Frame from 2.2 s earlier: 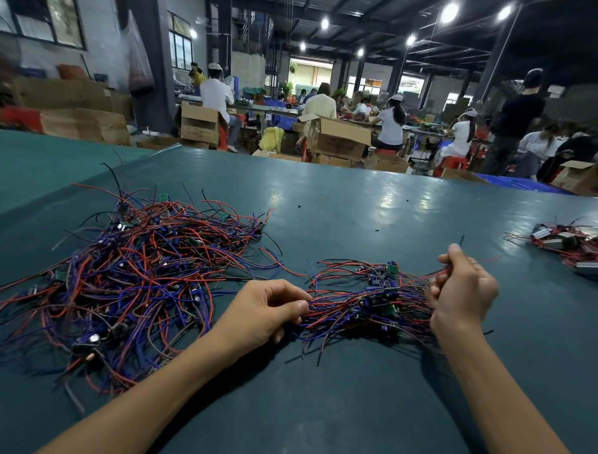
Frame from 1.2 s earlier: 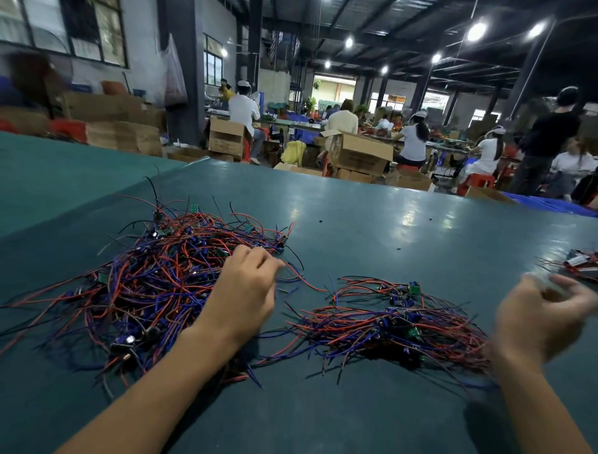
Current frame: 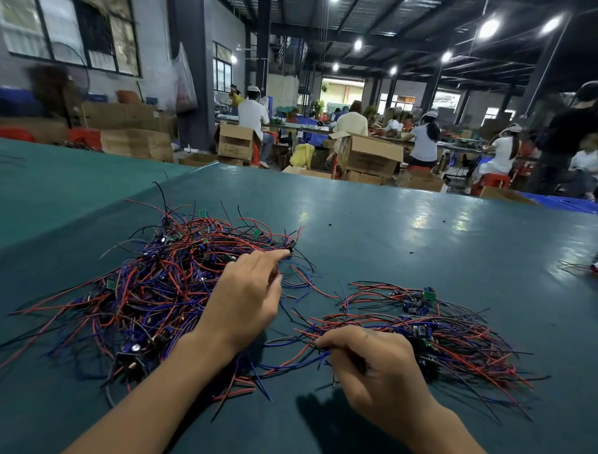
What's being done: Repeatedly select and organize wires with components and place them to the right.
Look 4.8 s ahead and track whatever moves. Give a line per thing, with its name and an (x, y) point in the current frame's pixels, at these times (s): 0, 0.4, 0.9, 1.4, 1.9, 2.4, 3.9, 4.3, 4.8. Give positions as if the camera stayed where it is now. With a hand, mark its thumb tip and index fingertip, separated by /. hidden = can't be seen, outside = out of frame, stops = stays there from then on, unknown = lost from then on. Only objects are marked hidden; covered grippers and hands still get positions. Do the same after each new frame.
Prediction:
small circuit board with red and blue wires: hidden (278, 255) (362, 271) (384, 288) (365, 310) (347, 330) (320, 376) (338, 337) (307, 299)
left hand: (279, 281)/(286, 252) (280, 264)/(282, 233) (373, 349)/(393, 333) (343, 309)/(347, 294) (341, 289)/(370, 301) (345, 305)/(347, 323) (257, 249)/(270, 262) (335, 295)/(337, 317) (306, 267)/(312, 283)
right hand: (335, 343)/(322, 337) (337, 325)/(330, 300) (379, 274)/(346, 297) (366, 291)/(353, 302) (372, 303)/(323, 323) (340, 302)/(316, 352) (301, 345)/(293, 381) (328, 309)/(305, 336) (315, 327)/(297, 340)

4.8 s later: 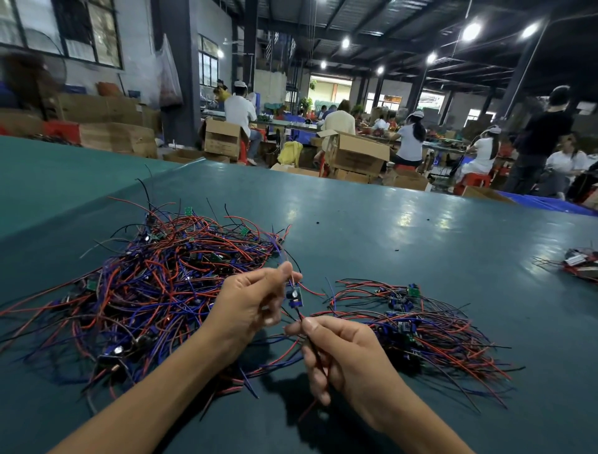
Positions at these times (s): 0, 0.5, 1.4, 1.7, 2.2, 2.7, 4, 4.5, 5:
small circuit board with red and blue wires: (294, 297) (303, 295) (292, 298) (285, 292) (290, 286) (282, 283) hidden (290, 273) (281, 265)
left hand: (293, 265)/(300, 281) (317, 304)/(314, 308) (307, 297)/(308, 307) (298, 295)/(301, 305) (302, 283)/(304, 298) (295, 281)/(298, 292) (285, 272)/(291, 288) (285, 271)/(312, 275) (287, 272)/(289, 267)
right hand: (302, 325)/(285, 338) (307, 321)/(302, 328) (301, 332)/(299, 359) (294, 340)/(293, 371) (293, 331)/(285, 354) (296, 328)/(283, 360) (274, 348)/(309, 409) (301, 315)/(292, 371) (312, 310)/(303, 332)

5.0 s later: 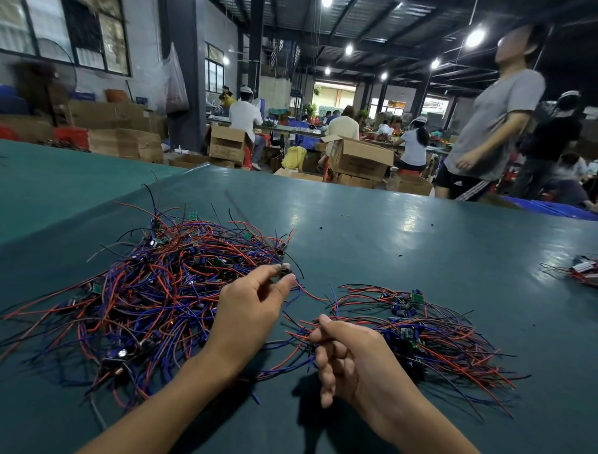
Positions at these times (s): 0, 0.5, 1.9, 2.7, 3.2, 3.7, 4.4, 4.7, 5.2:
small circuit board with red and blue wires: (283, 271) (307, 304) (405, 305) (400, 309) (413, 323) (412, 323) hidden hidden hidden
left hand: (289, 277)/(291, 273) (309, 314)/(311, 295) (324, 320)/(325, 317) (305, 310)/(320, 299) (313, 334)/(337, 322) (316, 334)/(330, 325) (219, 287)/(212, 278) (240, 278)/(212, 280) (228, 280)/(209, 278)
right hand: (314, 316)/(304, 338) (309, 328)/(304, 325) (418, 277)/(408, 282) (485, 287)/(475, 288) (487, 309)/(485, 302) (493, 316)/(496, 313) (344, 319)/(334, 315) (337, 329)/(325, 327) (327, 335)/(316, 334)

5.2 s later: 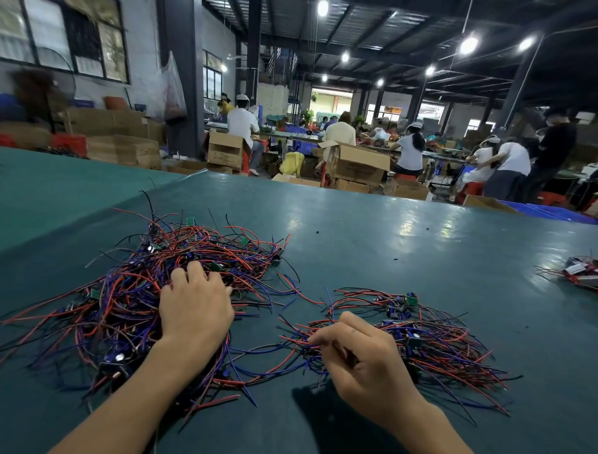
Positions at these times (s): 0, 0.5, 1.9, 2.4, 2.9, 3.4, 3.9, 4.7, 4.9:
small circuit board with red and blue wires: hidden (253, 261) (316, 312) (316, 317) (318, 309) (320, 309) (317, 311) (298, 317) (293, 313)
left hand: (227, 285)/(208, 283) (262, 265)/(250, 259) (314, 307)/(321, 296) (320, 313)/(318, 306) (321, 310)/(323, 295) (323, 311)/(324, 295) (321, 315)/(318, 321) (302, 318)/(293, 327) (295, 314)/(288, 324)
right hand: (323, 338)/(313, 337) (327, 339)/(315, 337) (328, 312)/(318, 305) (326, 321)/(326, 316) (321, 314)/(321, 300) (326, 311)/(313, 299) (351, 292)/(339, 297) (383, 286)/(368, 280) (397, 283)/(375, 283)

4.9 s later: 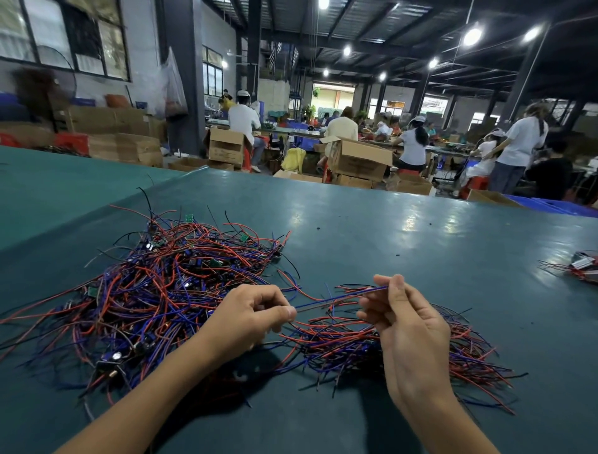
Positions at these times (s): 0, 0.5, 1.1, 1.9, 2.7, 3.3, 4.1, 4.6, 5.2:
small circuit board with red and blue wires: (291, 310) (280, 290) (317, 332) (331, 309) (325, 287) (355, 287) (379, 277) (321, 310) (310, 304)
left hand: (293, 311)/(286, 320) (285, 276)/(290, 282) (325, 316)/(328, 316) (320, 312)/(321, 322) (312, 293)/(324, 300) (347, 340)/(347, 344) (303, 304)/(287, 350) (317, 309)/(326, 299) (306, 294)/(314, 297)
right hand: (397, 278)/(375, 278) (385, 278)/(362, 286) (328, 306)/(319, 297) (383, 277)/(365, 279) (329, 297)/(314, 315) (354, 291)/(349, 305) (381, 278)/(358, 279) (325, 306)/(304, 310) (310, 316)/(298, 313)

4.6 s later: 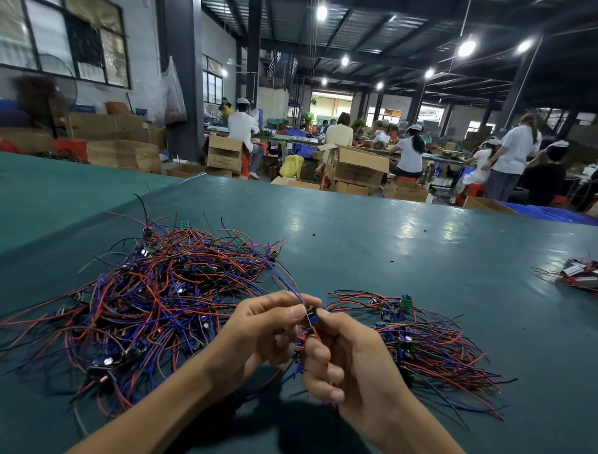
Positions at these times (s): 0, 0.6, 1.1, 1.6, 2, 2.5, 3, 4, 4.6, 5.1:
small circuit board with red and blue wires: (310, 316) (299, 310) (315, 308) (399, 331) hidden hidden hidden hidden hidden hidden
small circuit board with red and blue wires: hidden hidden hidden hidden hidden hidden (250, 285) (311, 316) (314, 315) (298, 312)
left hand: (305, 316)/(316, 306) (295, 301)/(303, 303) (276, 281)/(285, 276) (314, 341)/(314, 340) (255, 301)/(259, 293) (204, 318)/(205, 310) (248, 294)/(252, 261) (294, 310)/(311, 276) (317, 320)/(309, 310) (301, 315)/(297, 311)
right hand: (314, 313)/(293, 317) (298, 323)/(288, 319) (327, 323)/(326, 334) (416, 331)/(415, 329) (418, 310)/(402, 303) (297, 373)/(283, 370) (302, 360)/(288, 360) (321, 308)/(310, 298) (347, 293)/(334, 293) (386, 283)/(373, 284)

